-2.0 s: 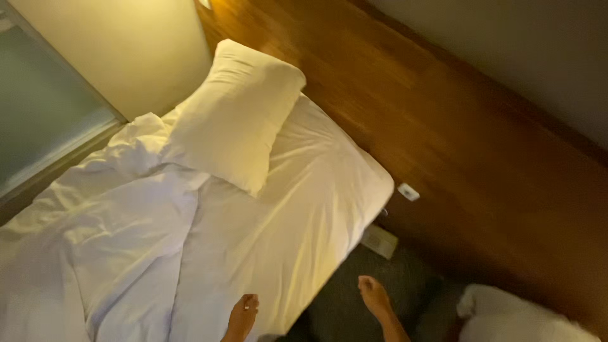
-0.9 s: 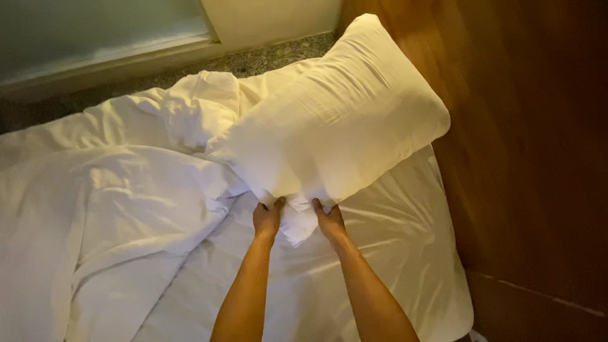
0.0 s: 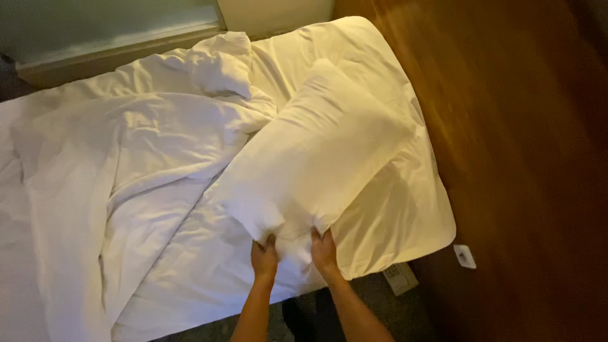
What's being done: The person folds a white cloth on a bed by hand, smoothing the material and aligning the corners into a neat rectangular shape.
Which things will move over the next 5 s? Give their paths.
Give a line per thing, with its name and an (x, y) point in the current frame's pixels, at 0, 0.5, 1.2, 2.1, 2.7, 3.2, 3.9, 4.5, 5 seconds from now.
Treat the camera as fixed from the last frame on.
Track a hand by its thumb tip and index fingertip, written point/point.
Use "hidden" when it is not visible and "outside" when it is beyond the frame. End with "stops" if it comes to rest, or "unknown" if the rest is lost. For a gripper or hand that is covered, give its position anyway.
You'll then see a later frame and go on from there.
white pillow with pillowcase: (309, 160) (305, 171) (309, 171) (277, 200) (260, 170) (280, 165) (296, 154) (255, 173) (217, 208)
left hand: (273, 232)/(265, 232) (245, 201)/(230, 191) (260, 167)/(252, 170) (202, 200)/(178, 211) (237, 205)/(241, 190) (334, 208)/(345, 198) (366, 204)/(361, 199) (321, 225)/(333, 210) (293, 238)/(310, 238)
right hand: (315, 228)/(322, 217) (324, 235)/(316, 238) (320, 229)/(320, 235) (265, 272)/(282, 280) (239, 259)/(242, 250) (340, 237)/(345, 237) (350, 209)/(354, 209) (300, 228)/(331, 213) (271, 254)/(319, 249)

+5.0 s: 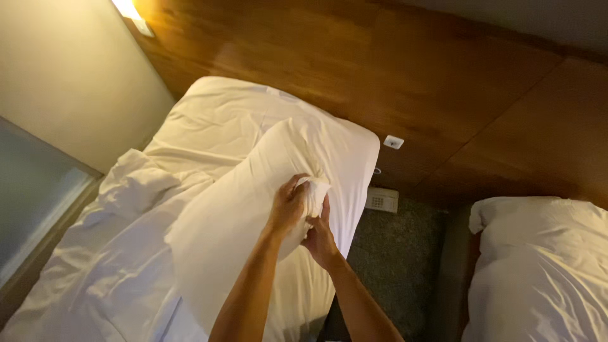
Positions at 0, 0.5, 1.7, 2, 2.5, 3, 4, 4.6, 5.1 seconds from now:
white pillow with pillowcase: (247, 223) (283, 129) (275, 195) (281, 201) (280, 199) (277, 195) (275, 192) (275, 183) (273, 175)
left hand: (305, 185)/(313, 177) (323, 181)/(335, 170) (304, 301)/(274, 272) (294, 294)/(276, 274) (293, 285)/(282, 266) (291, 273)/(282, 258) (293, 261)/(286, 246) (288, 254)/(288, 248) (298, 233)/(298, 225)
right hand: (304, 217)/(324, 193) (304, 187)/(306, 170) (322, 278)/(338, 263) (306, 288)/(308, 278) (304, 270)/(301, 262) (305, 260)/(299, 258) (307, 271)/(303, 251) (295, 253)/(316, 248) (314, 242)/(316, 239)

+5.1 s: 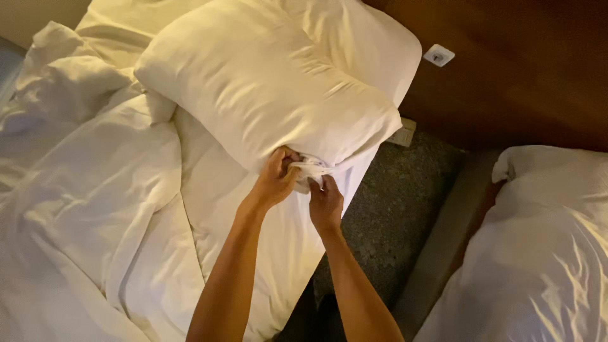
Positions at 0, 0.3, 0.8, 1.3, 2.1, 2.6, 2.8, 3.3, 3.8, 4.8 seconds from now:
white pillow with pillowcase: (266, 84) (273, 89) (269, 96) (274, 95) (281, 86) (282, 85) (276, 86) (265, 99) (264, 108) (281, 98)
left hand: (295, 171)/(297, 160) (297, 178)/(300, 166) (283, 175)/(286, 154) (346, 181)/(365, 159) (377, 132)/(385, 118) (382, 124)/(391, 112) (371, 120)/(376, 110) (345, 108)/(344, 91) (307, 201)/(298, 164) (298, 187)/(298, 180)
right hand: (314, 183)/(318, 179) (318, 202)/(319, 194) (303, 213)/(310, 203) (359, 166)/(347, 160) (383, 130)/(380, 117) (370, 129)/(380, 118) (377, 138)/(379, 129) (381, 152)/(386, 148) (306, 201)/(303, 201) (329, 184)/(353, 176)

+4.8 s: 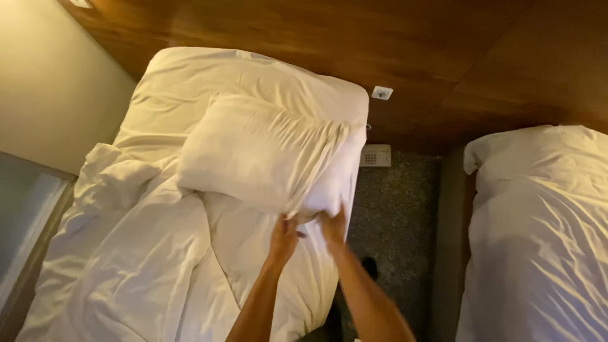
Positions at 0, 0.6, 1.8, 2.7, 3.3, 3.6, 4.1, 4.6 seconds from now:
white pillow with pillowcase: (268, 157) (277, 156) (290, 163) (293, 197) (292, 189) (288, 186) (286, 193) (284, 197)
left hand: (297, 218)/(296, 213) (271, 165)/(267, 156) (252, 169)/(243, 186) (263, 172)/(243, 161) (281, 157)/(276, 155) (276, 156)/(265, 161) (251, 179)/(246, 172) (252, 183)/(243, 177)
right hand: (321, 210)/(339, 200) (331, 200)/(327, 198) (320, 147)/(338, 150) (307, 155)/(306, 144) (286, 137)/(294, 143) (292, 144)/(303, 141) (263, 156)/(266, 154) (260, 170)/(261, 168)

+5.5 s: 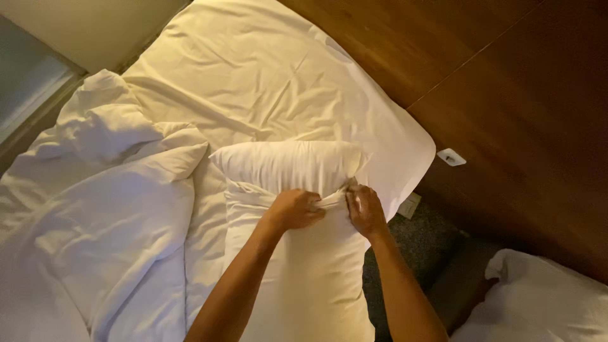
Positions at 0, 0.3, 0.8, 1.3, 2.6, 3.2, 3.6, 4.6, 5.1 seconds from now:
white pillow with pillowcase: (296, 242) (293, 242) (294, 239) (290, 248) (298, 250) (298, 250) (300, 250) (250, 256) (293, 225)
left hand: (324, 213)/(317, 205) (334, 213)/(333, 201) (303, 197)/(293, 198) (252, 194)/(246, 205) (319, 207)/(308, 213) (334, 218)/(323, 220) (228, 250)/(230, 254) (255, 241)/(271, 256) (256, 228)/(247, 230)
right hand: (347, 195)/(348, 192) (345, 200)/(350, 206) (334, 183)/(341, 194) (290, 191)/(299, 199) (334, 202)/(335, 206) (339, 210)/(347, 216) (354, 257)/(359, 238) (251, 278)/(279, 244) (322, 236)/(335, 226)

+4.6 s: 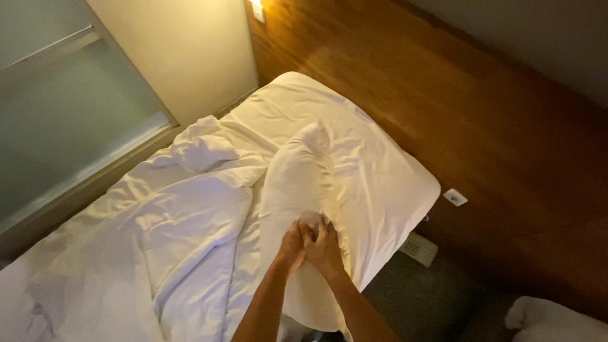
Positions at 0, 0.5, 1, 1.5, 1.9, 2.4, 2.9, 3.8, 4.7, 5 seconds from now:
white pillow with pillowcase: (299, 223) (325, 230) (325, 230) (310, 244) (313, 227) (311, 226) (311, 232) (305, 238) (303, 244) (306, 240)
left hand: (302, 218)/(313, 229) (295, 231)/(286, 236) (295, 224)/(297, 226) (290, 230)/(286, 237) (311, 187)/(307, 179) (315, 193)/(312, 183) (317, 206)/(312, 203) (283, 204)/(275, 211) (304, 216)/(294, 223) (314, 214)/(305, 222)
right hand: (302, 226)/(319, 219) (348, 232)/(358, 230) (370, 236)/(371, 237) (354, 248)/(361, 238) (337, 182)/(345, 177) (328, 196)/(336, 194) (326, 201)/(335, 198) (300, 204)/(308, 209) (306, 222)/(312, 221) (321, 222)/(328, 221)

